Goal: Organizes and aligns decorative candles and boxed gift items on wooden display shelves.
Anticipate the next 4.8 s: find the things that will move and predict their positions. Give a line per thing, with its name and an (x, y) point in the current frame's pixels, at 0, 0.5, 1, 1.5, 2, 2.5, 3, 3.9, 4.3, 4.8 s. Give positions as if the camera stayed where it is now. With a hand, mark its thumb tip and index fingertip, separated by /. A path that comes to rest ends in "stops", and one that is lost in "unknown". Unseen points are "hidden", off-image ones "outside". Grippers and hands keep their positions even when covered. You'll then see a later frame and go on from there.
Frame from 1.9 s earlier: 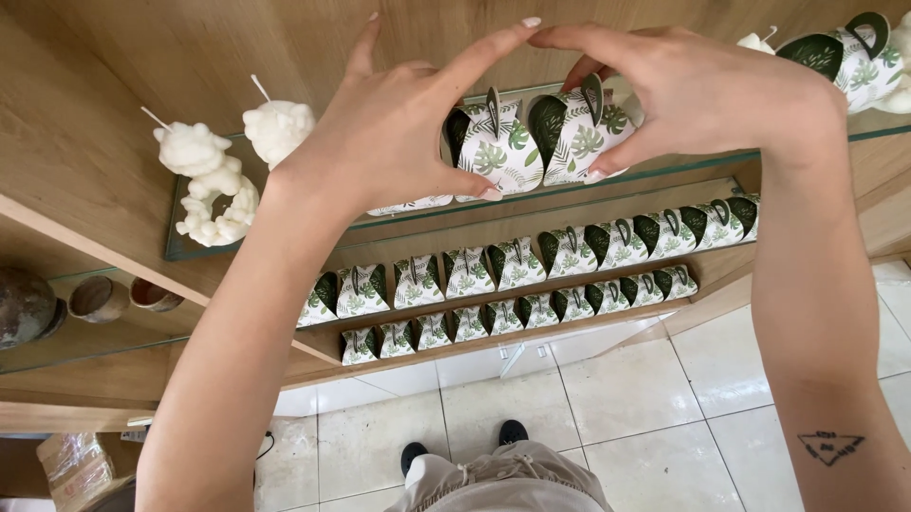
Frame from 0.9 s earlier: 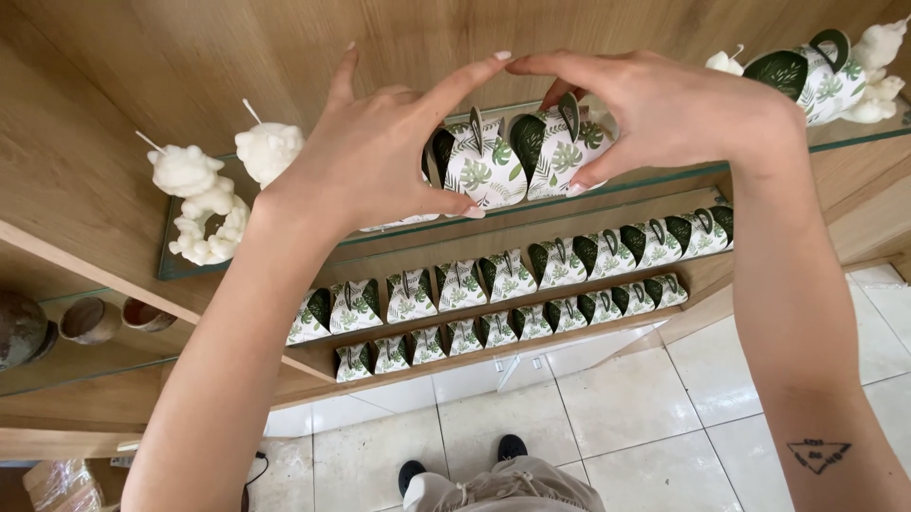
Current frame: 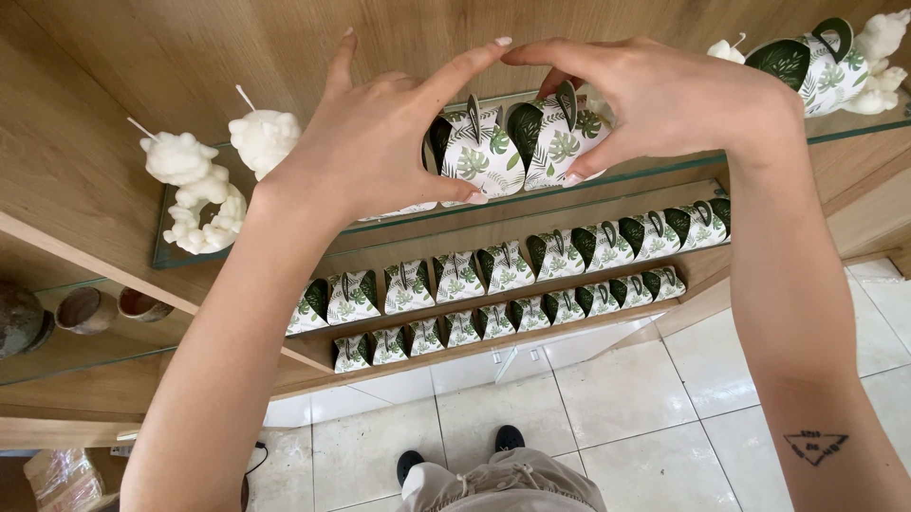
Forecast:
white and green leaf-print gift box: (478, 156) (482, 151) (485, 152) (495, 132) stops
white and green leaf-print gift box: (559, 142) (565, 138) (567, 138) (570, 137) (585, 116) stops
squat pinkish-white animal candle: hidden hidden hidden hidden (637, 117) (637, 117) (650, 82) (640, 78) (679, 72) (705, 99)
left hand: (474, 204)/(496, 45) (471, 201)/(492, 30) (471, 209)/(484, 39) (451, 218)/(468, 34) (430, 229)/(451, 46) (539, 303)/(477, 143) (521, 440)/(491, 401) (660, 382)/(630, 359) (737, 229)/(721, 220) (706, 202)/(680, 174)
right hand: (574, 180)/(521, 53) (581, 178)/(526, 51) (582, 177)/(528, 54) (580, 180)/(526, 45) (615, 181)/(558, 39) (695, 134)/(676, 36) (674, 78)/(628, 3) (654, 73)/outside (685, 69)/(648, 1) (707, 97)/(677, 20)

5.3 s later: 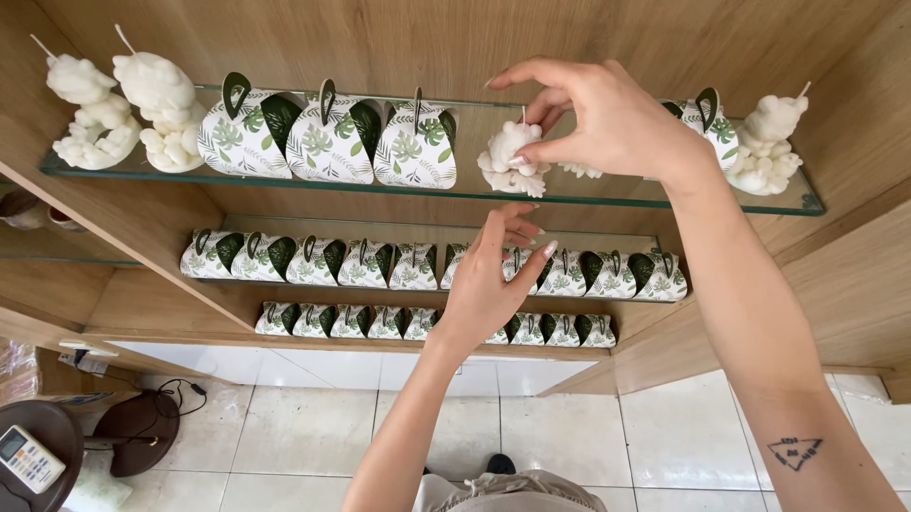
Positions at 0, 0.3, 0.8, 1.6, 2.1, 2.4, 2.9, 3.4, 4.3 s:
white bunny candle on a cream flower base: (581, 168) (581, 168) (581, 168) (595, 144) (586, 151) (585, 149) (581, 148) (584, 144) (600, 130)
left hand: (544, 254)/(528, 209) (548, 248)/(529, 205) (549, 233)/(532, 205) (548, 251)/(543, 224) (583, 254)/(581, 213) (585, 250)/(580, 204) (592, 253)/(590, 208) (596, 254)/(594, 211) (564, 288)/(564, 240)
right hand: (521, 163)/(498, 88) (524, 162)/(502, 89) (558, 113)/(541, 48) (606, 146)/(602, 106) (595, 156)/(591, 113) (596, 153)/(592, 111) (592, 148)/(585, 107) (597, 146)/(589, 102) (613, 133)/(610, 86)

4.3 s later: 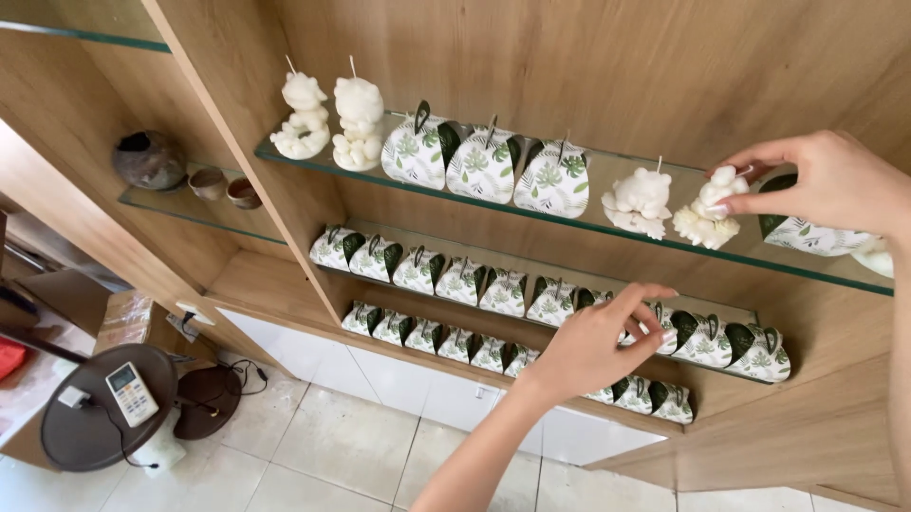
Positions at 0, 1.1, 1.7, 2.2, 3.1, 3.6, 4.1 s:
white bunny candle on a cream flower base: (713, 208) (681, 223) stops
white and green leaf-print gift box: (809, 228) (809, 228) (777, 229) (769, 246) stops
left hand: (659, 340)/(666, 296) (621, 403)/(644, 370) (721, 373)/(731, 338) (753, 349)/(754, 298) (755, 349)/(754, 298) (754, 349)/(745, 297) (757, 368)/(760, 314)
right hand: (727, 212)/(728, 172) (813, 262)/(841, 181) (765, 270)/(752, 152) (757, 284)/(736, 177) (762, 280)/(742, 184) (755, 281)/(739, 183) (819, 202)/(818, 149)

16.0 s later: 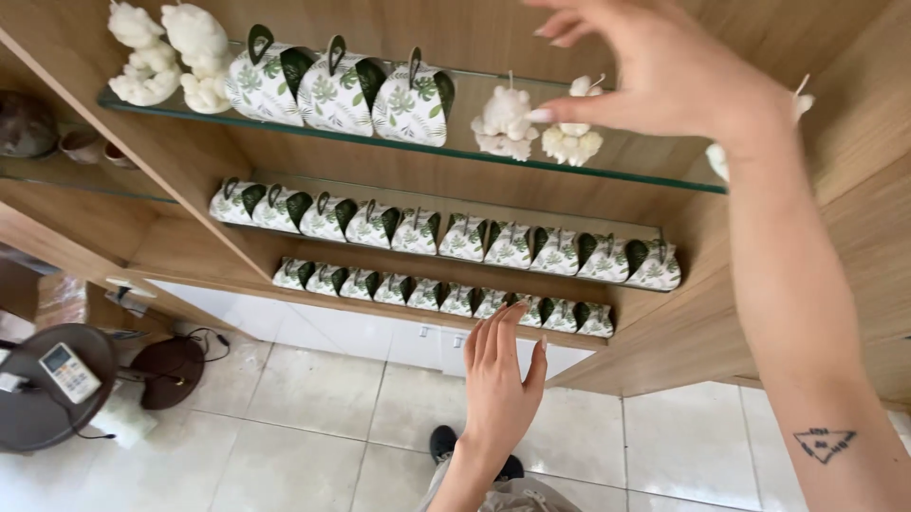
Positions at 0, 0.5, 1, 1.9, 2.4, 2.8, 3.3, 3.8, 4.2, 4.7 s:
white and green leaf-print gift box: (339, 95) (339, 95) (339, 95) (359, 104) (370, 83) (374, 79) (379, 79) (379, 79) (374, 78) (383, 78)
white and green leaf-print gift box: (413, 105) (388, 125) (407, 101) (417, 84) (421, 88) (422, 84) stops
left hand: (537, 344)/(521, 307) (407, 313)/(404, 282) (336, 295)/(331, 266) (356, 136)/(361, 56) (366, 114)/(366, 36) (370, 112)/(367, 38) (374, 112)/(368, 45) (375, 112)/(363, 47) (370, 104)/(347, 21) (324, 123)/(267, 78)
right hand: (544, 119)/(536, 5) (404, 149)/(384, 45) (436, 141)/(417, 66) (445, 120)/(424, 52) (444, 125)/(430, 51) (445, 119)/(431, 47) (447, 119)/(435, 44) (445, 118)/(433, 42) (442, 120)/(431, 40) (431, 115)/(423, 32)

